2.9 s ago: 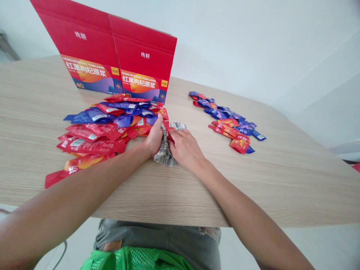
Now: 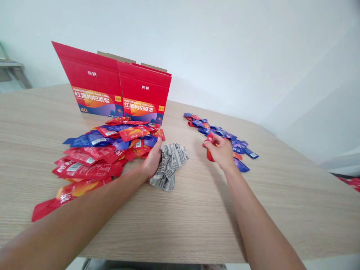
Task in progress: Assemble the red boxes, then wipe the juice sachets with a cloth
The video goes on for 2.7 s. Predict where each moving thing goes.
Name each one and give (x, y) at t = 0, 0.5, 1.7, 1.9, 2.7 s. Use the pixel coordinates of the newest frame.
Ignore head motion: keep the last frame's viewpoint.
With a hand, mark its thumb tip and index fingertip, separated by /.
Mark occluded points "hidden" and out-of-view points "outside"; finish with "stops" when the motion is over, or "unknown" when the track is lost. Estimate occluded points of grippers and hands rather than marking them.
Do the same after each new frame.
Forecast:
grey striped cloth: (169, 166) (163, 172) (163, 173) (164, 172) (161, 172)
red juice sachet: (210, 149) (166, 149) (173, 153) (169, 154) (167, 161)
left hand: (163, 139)/(182, 141) (162, 138)/(178, 136) (160, 136)/(179, 135) (159, 137)/(178, 135) (156, 135)/(176, 137)
right hand: (206, 142)/(209, 135) (166, 153)/(168, 145) (178, 147)/(178, 137) (172, 152)/(169, 149) (167, 156)/(160, 150)

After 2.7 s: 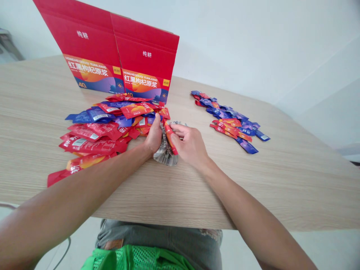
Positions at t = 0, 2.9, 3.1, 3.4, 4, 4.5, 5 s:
grey striped cloth: (165, 151) (171, 148) (170, 151) (173, 145) (174, 144) (174, 144) (169, 150)
red juice sachet: (171, 139) (142, 116) (140, 119) (144, 118) stops
red juice sachet: (227, 127) (227, 127) (227, 127) (226, 127) (224, 125) (208, 115) (171, 126)
left hand: (160, 112)/(182, 116) (167, 118)/(180, 114) (169, 115)/(180, 112) (170, 118)/(188, 122) (171, 117)/(189, 121) (166, 117)/(187, 120) (164, 116)/(185, 115)
right hand: (171, 134)/(164, 128) (142, 103)/(149, 94) (146, 113)/(153, 99) (209, 121)/(217, 112) (218, 129)/(225, 124) (212, 121)/(206, 122) (172, 134)/(172, 132)

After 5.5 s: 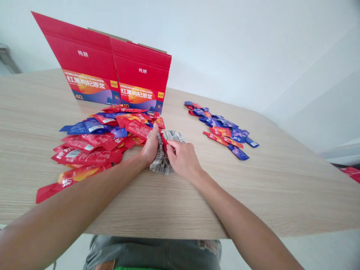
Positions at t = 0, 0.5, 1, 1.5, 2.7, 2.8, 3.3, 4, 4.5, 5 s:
red juice sachet: (164, 143) (168, 138) (166, 137) (174, 137) (172, 140) (171, 142) (167, 141) (162, 119) (127, 113) (128, 114)
left hand: (157, 123)/(179, 126) (160, 120)/(182, 124) (159, 122)/(176, 122) (158, 123)/(179, 124) (159, 121)/(180, 127) (159, 122)/(180, 128) (158, 120)/(178, 124) (160, 126)/(178, 123) (168, 130)/(174, 128) (167, 128)/(180, 132)
right hand: (168, 146)/(164, 152) (172, 140)/(168, 137) (169, 147)/(163, 145) (177, 137)/(175, 130) (176, 138)/(176, 131) (175, 141)/(174, 133) (169, 148)/(166, 145) (166, 119)/(170, 109) (137, 113)/(138, 104) (219, 135)/(225, 131)

